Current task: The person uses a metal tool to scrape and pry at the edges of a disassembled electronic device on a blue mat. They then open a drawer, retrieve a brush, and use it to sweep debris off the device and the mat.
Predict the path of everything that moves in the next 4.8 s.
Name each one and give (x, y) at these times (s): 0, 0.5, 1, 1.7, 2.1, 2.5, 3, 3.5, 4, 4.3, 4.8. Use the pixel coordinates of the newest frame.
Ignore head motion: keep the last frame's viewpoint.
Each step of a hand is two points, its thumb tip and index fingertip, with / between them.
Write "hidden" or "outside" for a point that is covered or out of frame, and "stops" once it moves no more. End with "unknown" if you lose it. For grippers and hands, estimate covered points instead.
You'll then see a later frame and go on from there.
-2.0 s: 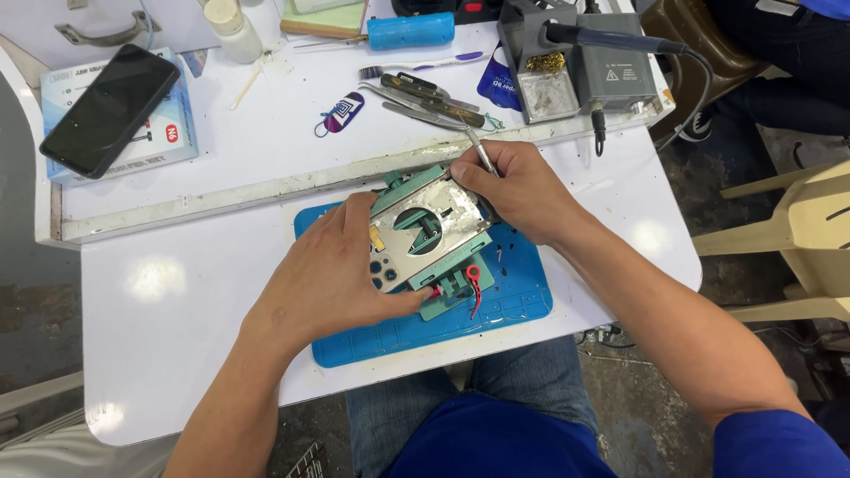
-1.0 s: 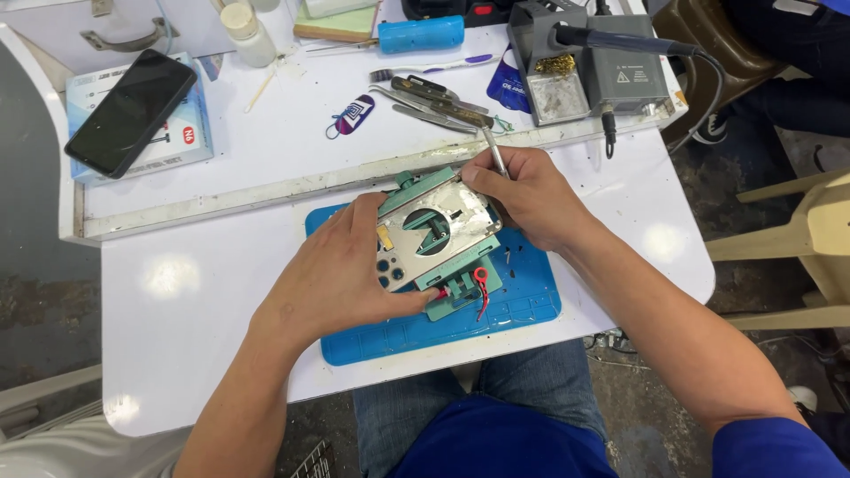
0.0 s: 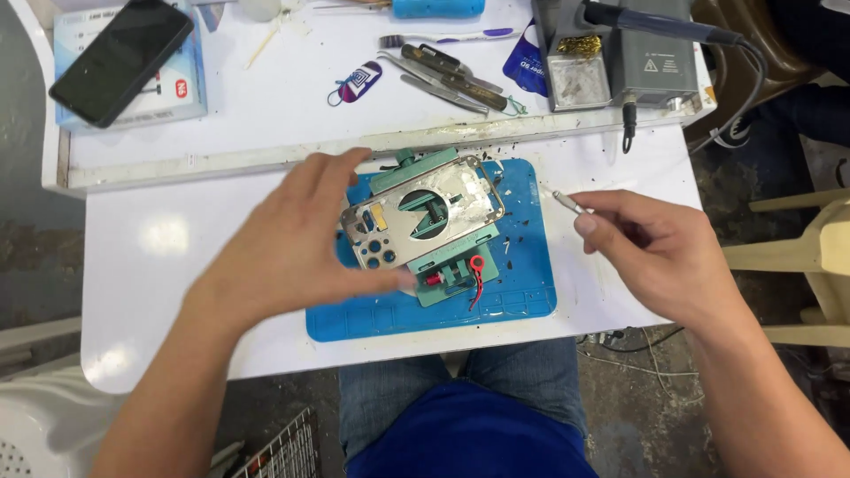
silver phone housing in green clamp: (425, 216) (431, 210) (425, 215) (450, 215) (452, 220) (452, 218) (452, 216) (453, 216) (452, 217) (436, 221) (423, 224)
metal scraper knife: (571, 204) (506, 131) (447, 118) (537, 179) (501, 188) (489, 187) (483, 188) (486, 188) (525, 190) hidden hidden
left hand: (416, 288)/(368, 149) (411, 274)/(395, 155) (435, 296)/(391, 291) (404, 209)/(395, 195) (467, 309)/(387, 163) (470, 309)/(390, 164) (465, 312)/(402, 173) (446, 282)/(401, 176) (464, 316)/(388, 165) (471, 317)/(386, 157) (470, 313)/(368, 161)
right hand: (584, 223)/(574, 202) (508, 148)/(513, 165) (422, 141)/(427, 155) (521, 190)/(508, 186) (527, 191)/(524, 187) (515, 184)/(512, 183) (524, 185)/(510, 189) (515, 189)/(514, 183) (543, 196)/(542, 181) (439, 218)/(455, 200) (436, 206)/(466, 215)

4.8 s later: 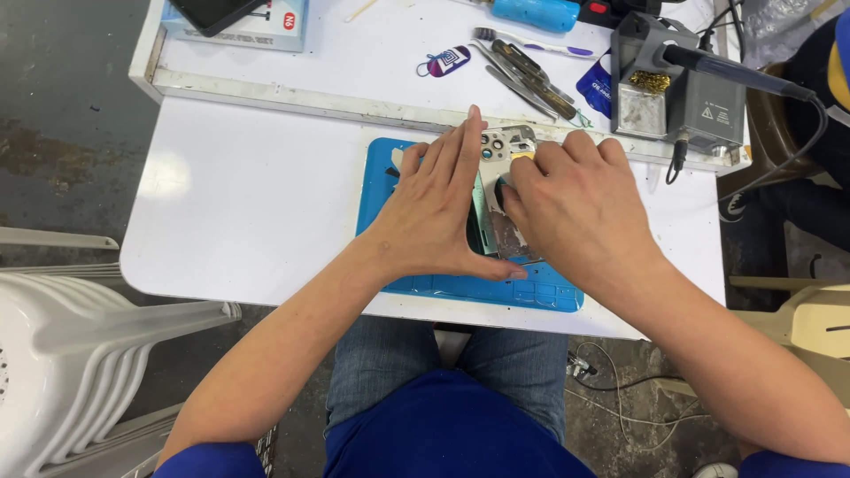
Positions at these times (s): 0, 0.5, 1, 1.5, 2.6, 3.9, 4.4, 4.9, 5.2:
silver phone housing in green clamp: (495, 194) (498, 196) (499, 196) (524, 195) (521, 196) (516, 195) (506, 198) (515, 204) (517, 204)
metal scraper knife: hidden hidden hidden (608, 214) (608, 214) (633, 198) (593, 212) (613, 215) (550, 210)
left hand: (523, 282)/(479, 116) (527, 280)/(475, 117) (531, 279)/(475, 121) (531, 279)/(479, 121) outside (496, 252)/(464, 201) (461, 202)/(474, 173) (527, 261)/(499, 143) (551, 284)/(487, 172)
right hand: (514, 179)/(539, 193) (517, 179)/(542, 207) (521, 194)/(546, 210) (588, 100)/(614, 138) (648, 139)/(641, 137) (644, 208)/(632, 184) (581, 215)/(571, 236) (625, 229)/(610, 208) (567, 226)/(563, 206)

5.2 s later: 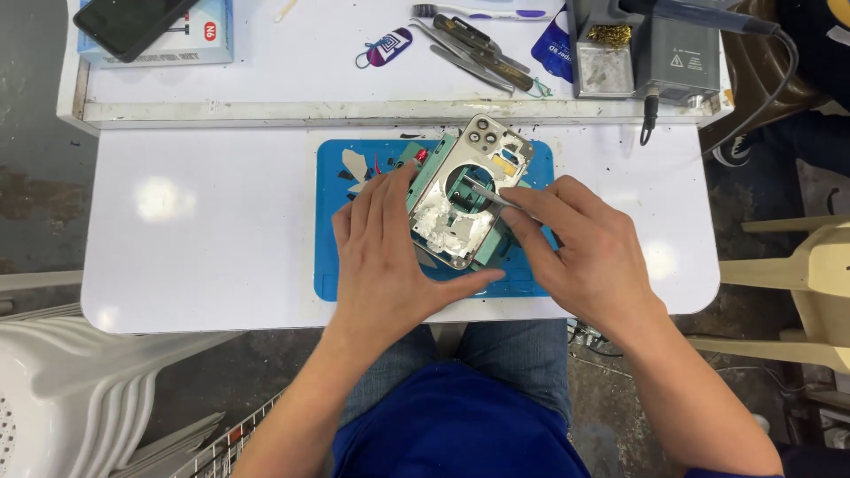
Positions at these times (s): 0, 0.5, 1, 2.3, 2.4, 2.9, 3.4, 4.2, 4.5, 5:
silver phone housing in green clamp: (469, 191) (467, 191) (468, 191) (463, 192) (464, 192) (463, 191) (467, 192) (454, 178) (460, 173) (467, 172)
metal scraper knife: (494, 197) (483, 203) (479, 201) (459, 193) (466, 194) (468, 193) (487, 188) (522, 181) (528, 139) (470, 209)
left hand: (503, 275)/(416, 167) (498, 260)/(414, 172) (499, 263)/(411, 174) (492, 260)/(411, 175) (493, 258)/(411, 175) (491, 257)/(410, 175) (494, 261)/(412, 175) (465, 262)/(402, 186) (440, 238)/(416, 200) (451, 246)/(415, 146)
right hand: (511, 213)/(503, 191) (499, 214)/(490, 200) (499, 212)/(489, 199) (507, 216)/(478, 197) (512, 217)/(478, 193) (515, 216)/(476, 192) (513, 204)/(509, 191) (540, 200)/(537, 197) (551, 155)/(540, 167) (492, 230)/(485, 202)

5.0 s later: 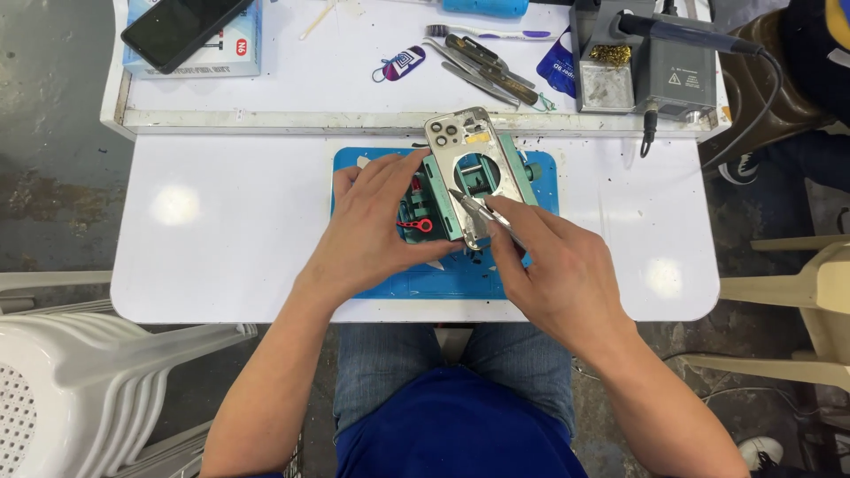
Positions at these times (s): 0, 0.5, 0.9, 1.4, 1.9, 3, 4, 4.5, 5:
metal scraper knife: (478, 210) (462, 219) (458, 210) (457, 209) (457, 213) (481, 227) (483, 225) (486, 225) (493, 227)
left hand: (460, 246)/(428, 151) (458, 252)/(426, 157) (456, 248)/(423, 159) (456, 250)/(422, 158) (459, 251)/(422, 161) (490, 260)/(422, 189) stops
right hand: (498, 229)/(492, 203) (486, 245)/(476, 228) (485, 251)/(471, 224) (491, 252)/(471, 220) (489, 250)/(467, 222) (513, 257)/(497, 248) (514, 256)/(490, 230) (518, 247)/(495, 235) (526, 245)/(504, 234)

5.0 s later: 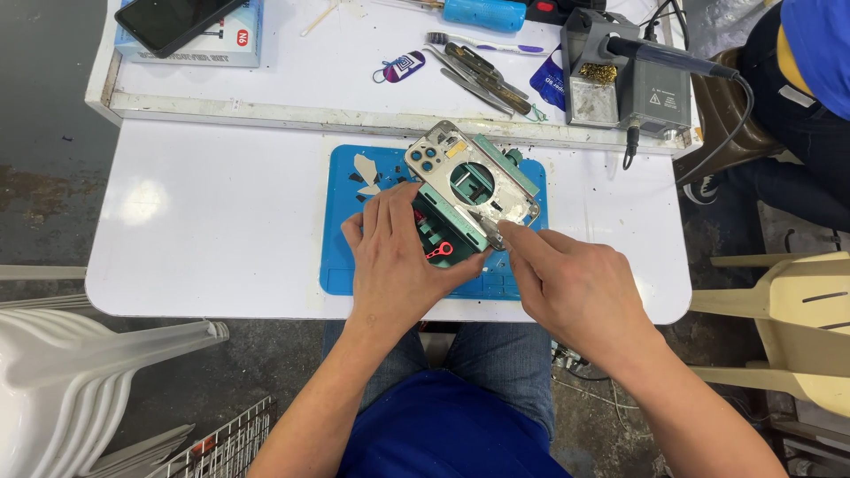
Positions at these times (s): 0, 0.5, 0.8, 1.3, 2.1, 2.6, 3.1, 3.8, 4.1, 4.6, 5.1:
metal scraper knife: (490, 227) (488, 227) (489, 224) (478, 226) (471, 223) (476, 226) (474, 217) (469, 216) (468, 215) (479, 215) (478, 221)
right hand: (522, 245)/(500, 235) (517, 253)/(495, 239) (516, 247)/(497, 234) (508, 254)/(491, 243) (500, 266)/(485, 236) (508, 260)/(489, 237) (501, 235)/(480, 231) (504, 254)/(480, 229) (501, 242)/(479, 223) (501, 233)/(490, 229) (494, 237)/(490, 231)

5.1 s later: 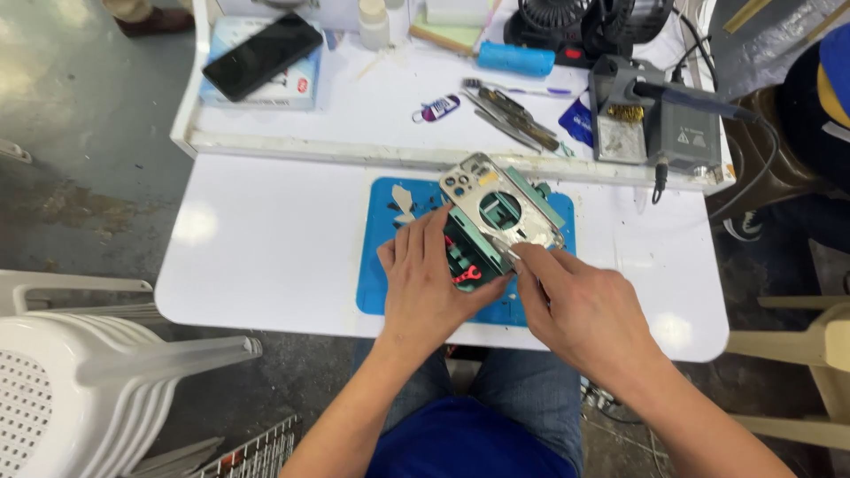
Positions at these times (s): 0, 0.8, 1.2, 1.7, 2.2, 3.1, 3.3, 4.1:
right hand: (521, 266)/(517, 261) (532, 279)/(507, 258) (537, 275)/(510, 253) (540, 271)/(511, 246) (530, 265)/(509, 248) (526, 274)/(504, 254) (530, 278)/(505, 254) (531, 265)/(510, 253)

